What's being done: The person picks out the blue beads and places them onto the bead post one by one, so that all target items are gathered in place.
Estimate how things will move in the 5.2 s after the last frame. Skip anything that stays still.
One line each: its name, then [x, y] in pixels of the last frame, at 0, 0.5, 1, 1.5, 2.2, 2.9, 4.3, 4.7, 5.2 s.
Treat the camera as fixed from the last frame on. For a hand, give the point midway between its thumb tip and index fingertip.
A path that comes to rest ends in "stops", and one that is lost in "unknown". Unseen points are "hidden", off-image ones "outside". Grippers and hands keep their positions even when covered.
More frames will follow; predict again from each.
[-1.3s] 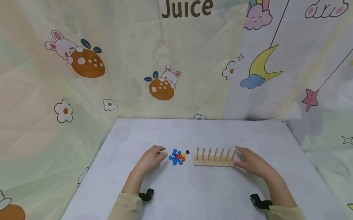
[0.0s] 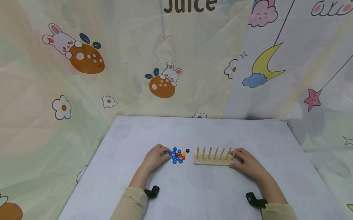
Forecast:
blue bead: [170, 155] [170, 150] [174, 143] [188, 139] [199, 146] [198, 147] [197, 156] stops
left hand: [172, 156] [171, 152] [176, 145] [190, 141] [201, 147] [200, 149] [199, 156] stops

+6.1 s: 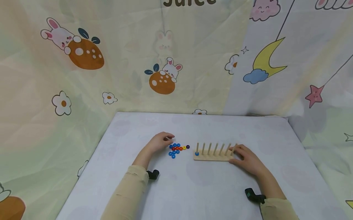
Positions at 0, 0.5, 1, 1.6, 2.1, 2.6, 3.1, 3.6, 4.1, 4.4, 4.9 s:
blue bead: [171, 147] [171, 147] [171, 146] [170, 144] [173, 138] [184, 133] [197, 139] [198, 142] [198, 145] [197, 149] [197, 152]
left hand: [175, 140] [172, 144] [172, 147] [172, 145] [175, 139] [186, 135] [199, 141] [201, 144] [200, 147] [199, 150] [198, 152]

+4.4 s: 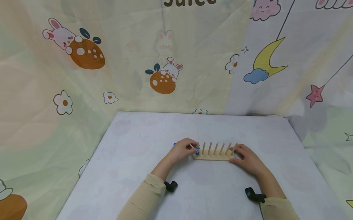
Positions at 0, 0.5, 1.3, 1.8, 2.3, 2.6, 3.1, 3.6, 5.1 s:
blue bead: [170, 153] [170, 153] [170, 153] [170, 153] [170, 153] [170, 153] [170, 153] [169, 152] [188, 135]
left hand: [200, 149] [199, 152] [196, 150] [176, 147] [170, 151] [172, 153] [172, 153] [172, 153] [190, 137]

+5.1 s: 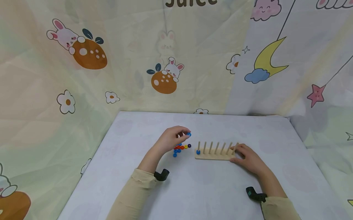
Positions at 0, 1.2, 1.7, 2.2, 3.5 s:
blue bead: [189, 134] [200, 141] [200, 144] [198, 147] [198, 150]
left hand: [191, 136] [202, 143] [201, 145] [201, 149] [190, 149]

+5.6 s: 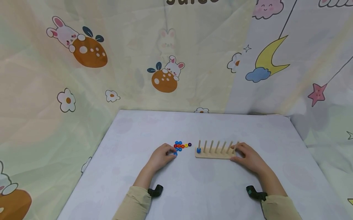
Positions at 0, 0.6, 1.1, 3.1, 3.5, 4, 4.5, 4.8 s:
blue bead: [175, 153] [179, 148] [185, 141] [199, 145] [199, 147] stops
left hand: [177, 155] [180, 149] [188, 142] [201, 146] [200, 148] [196, 147] [180, 145] [176, 146]

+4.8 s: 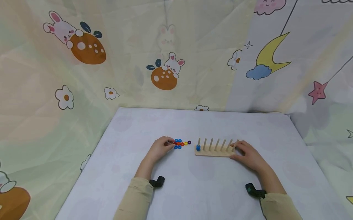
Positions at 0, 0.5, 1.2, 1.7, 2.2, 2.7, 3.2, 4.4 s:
blue bead: [176, 147] [176, 147] [175, 147] [178, 142] [186, 136] [195, 134] [200, 138] [199, 145]
left hand: [176, 144] [176, 147] [178, 147] [179, 143] [189, 137] [198, 136] [203, 139] [202, 146]

